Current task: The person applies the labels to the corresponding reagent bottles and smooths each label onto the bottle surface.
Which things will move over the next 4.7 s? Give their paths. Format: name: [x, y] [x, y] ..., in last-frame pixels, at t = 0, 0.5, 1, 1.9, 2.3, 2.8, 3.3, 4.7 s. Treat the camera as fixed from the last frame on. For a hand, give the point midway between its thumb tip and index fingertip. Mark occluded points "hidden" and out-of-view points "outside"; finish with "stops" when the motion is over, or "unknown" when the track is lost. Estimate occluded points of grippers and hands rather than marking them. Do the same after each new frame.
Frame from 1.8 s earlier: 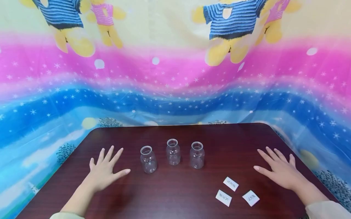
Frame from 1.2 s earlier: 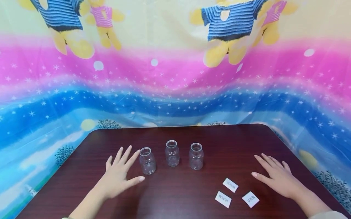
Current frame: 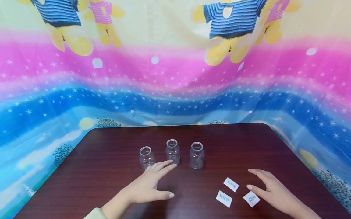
white handwritten label: [224, 199] [224, 199] [224, 199] [224, 199] [224, 199] [224, 199] [221, 197] [217, 194]
left hand: [177, 179] [188, 182] [195, 183] [208, 188] [212, 187] [216, 190] stops
right hand: [249, 178] [246, 185] [241, 195] [242, 203] [240, 204] [236, 199] [233, 197] [225, 195]

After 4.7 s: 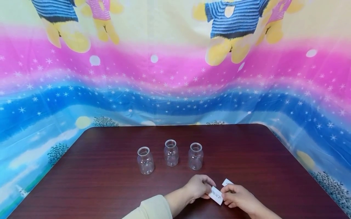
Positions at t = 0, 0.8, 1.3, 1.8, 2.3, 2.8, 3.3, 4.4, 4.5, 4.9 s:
white handwritten label: [216, 195] [217, 195] [216, 186] [215, 187] [213, 186] [213, 181] [211, 182] [209, 180] stops
left hand: [215, 191] [217, 186] [213, 187] [213, 186] [212, 183] [210, 183] [207, 180] [204, 179] stops
right hand: [224, 197] [221, 193] [220, 187] [219, 184] [217, 182] [219, 178] [218, 182] [216, 181] stops

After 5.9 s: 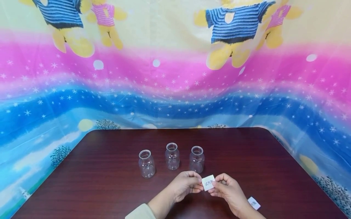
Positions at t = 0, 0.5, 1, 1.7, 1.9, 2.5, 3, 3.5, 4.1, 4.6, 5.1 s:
white handwritten label: [208, 183] [208, 184] [207, 186] [208, 187] [208, 186] [208, 185] [208, 187] [205, 191] [206, 188] [206, 188] [208, 186]
left hand: [204, 182] [204, 183] [203, 183] [204, 185] [205, 184] [204, 183] [205, 184] [205, 186] [203, 184] [200, 184] [195, 185]
right hand: [216, 183] [215, 185] [211, 187] [212, 189] [213, 187] [209, 184] [210, 185] [209, 189] [211, 188] [212, 188] [215, 184]

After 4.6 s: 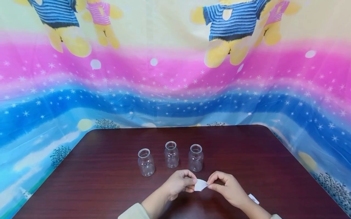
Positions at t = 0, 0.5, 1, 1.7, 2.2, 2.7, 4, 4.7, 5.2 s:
white handwritten label: [205, 186] [207, 184] [208, 183] [207, 182] [208, 183] [207, 186] [201, 193] [199, 183] [199, 179]
blank white label backing paper: [200, 185] [197, 186] [197, 186] [194, 186] [192, 200] [191, 201] stops
left hand: [199, 182] [194, 183] [193, 184] [190, 185] [190, 196] [187, 195] [198, 188] [196, 180] [196, 177]
right hand: [211, 186] [214, 182] [214, 182] [213, 182] [214, 182] [212, 184] [203, 188] [206, 183] [207, 180]

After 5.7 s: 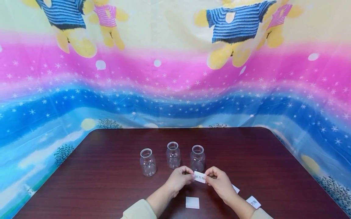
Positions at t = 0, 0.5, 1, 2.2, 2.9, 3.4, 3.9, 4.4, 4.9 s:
white handwritten label: [200, 177] [199, 174] [198, 170] [198, 168] stops
left hand: [196, 177] [196, 175] [195, 173] [196, 170] [195, 169] stops
right hand: [206, 177] [205, 173] [205, 170] [205, 168] stops

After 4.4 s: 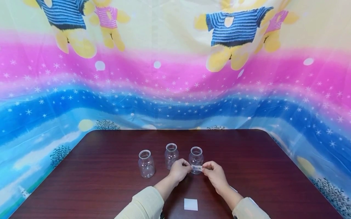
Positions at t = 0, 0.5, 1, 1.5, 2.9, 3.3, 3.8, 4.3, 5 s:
left hand: [193, 168] [193, 168] [192, 166] [195, 164] [194, 166] [194, 165] [194, 167] [194, 171] [206, 177]
right hand: [204, 169] [204, 168] [205, 163] [202, 162] [202, 163] [203, 163] [205, 164] [211, 167] [221, 174]

